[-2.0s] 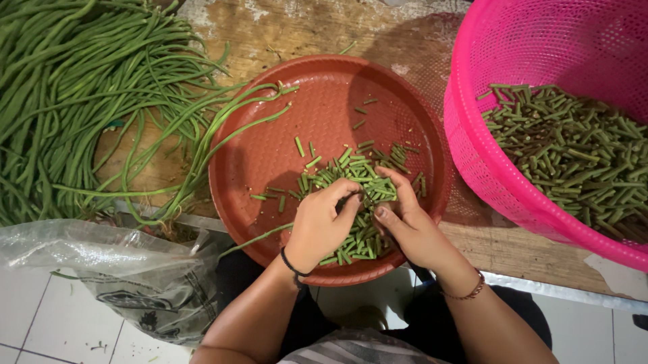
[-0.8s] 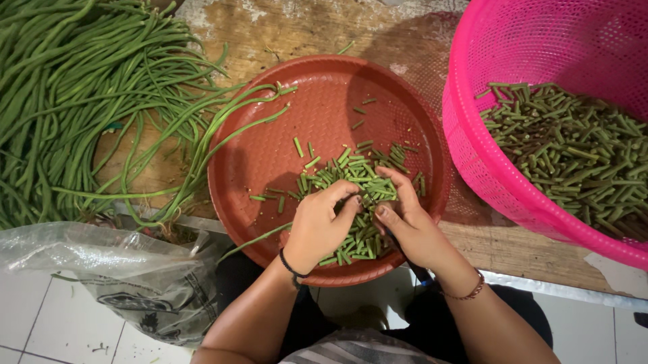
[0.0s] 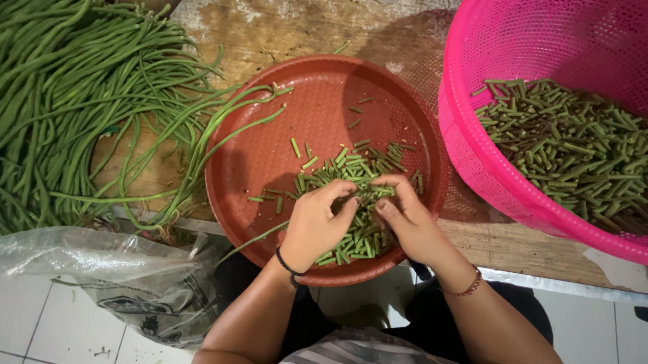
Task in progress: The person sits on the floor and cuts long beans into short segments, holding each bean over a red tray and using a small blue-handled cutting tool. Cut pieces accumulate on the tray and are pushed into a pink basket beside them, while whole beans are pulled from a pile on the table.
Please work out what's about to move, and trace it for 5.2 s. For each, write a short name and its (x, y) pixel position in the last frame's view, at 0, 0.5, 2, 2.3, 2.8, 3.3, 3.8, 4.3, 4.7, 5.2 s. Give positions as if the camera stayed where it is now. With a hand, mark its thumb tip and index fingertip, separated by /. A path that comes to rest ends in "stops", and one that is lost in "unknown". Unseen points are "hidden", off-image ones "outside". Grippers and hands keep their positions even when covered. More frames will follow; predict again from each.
small bunch of long beans: (289, 222) (289, 225) (296, 226) (292, 225) (294, 221) (291, 225) (295, 227) (295, 224) (301, 227) (307, 220)
left hand: (354, 200)/(352, 189) (354, 199)/(353, 193) (360, 205)/(361, 196) (349, 206)/(347, 182) (350, 207)/(350, 171) (349, 201)/(351, 193) (355, 201)/(357, 185) (350, 201)/(352, 193) (360, 209)/(358, 207) (350, 206)/(352, 181)
right hand: (378, 204)/(372, 186) (370, 210)/(369, 183) (374, 204)/(375, 170) (372, 211)/(363, 195) (370, 214)/(360, 193) (371, 218)/(372, 173) (376, 211)/(370, 179) (375, 219)/(371, 177) (371, 211)/(368, 190) (379, 210)/(371, 187)

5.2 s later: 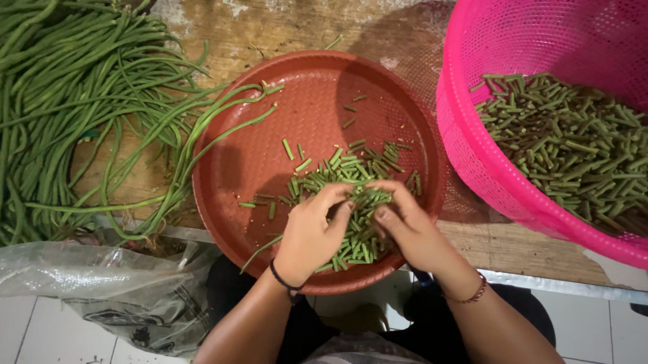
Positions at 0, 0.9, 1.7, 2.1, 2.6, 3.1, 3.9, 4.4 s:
small knife with black and blue handle: (389, 241) (390, 248) (388, 241) (384, 243) (384, 248) (408, 233) (395, 243) (386, 238)
small bunch of long beans: (302, 224) (305, 227) (309, 221) (316, 217) (325, 213) (350, 184) (359, 203) (335, 196)
left hand: (346, 209)/(347, 182) (355, 211)/(356, 197) (347, 203)/(349, 195) (349, 206)/(349, 202) (345, 209)/(338, 161) (313, 195)/(317, 187) (351, 213)/(355, 199) (332, 196)/(337, 183)
right hand: (376, 212)/(367, 188) (370, 210)/(365, 186) (375, 213)/(369, 178) (367, 216)/(363, 187) (364, 217)/(353, 195) (400, 195)/(391, 179) (385, 209)/(370, 195) (365, 218)/(362, 171)

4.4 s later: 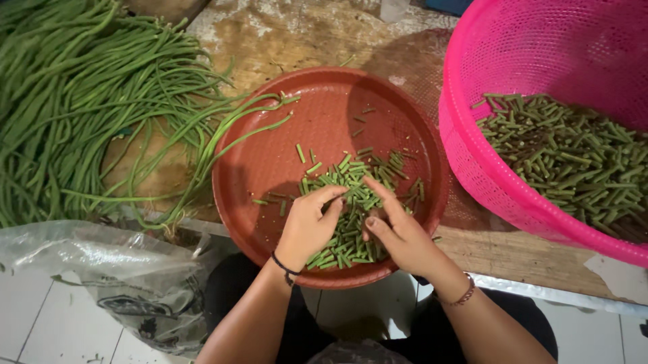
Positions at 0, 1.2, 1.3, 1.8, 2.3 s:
small bunch of long beans: (342, 201) (357, 201) stops
left hand: (339, 201)/(344, 189) (355, 208)/(356, 196) (351, 205)/(354, 202) (354, 211)/(356, 202) (355, 211)/(357, 202)
right hand: (370, 223)/(369, 178) (371, 217)/(365, 194) (377, 212)/(375, 183) (371, 220)/(372, 185) (370, 220)/(363, 195)

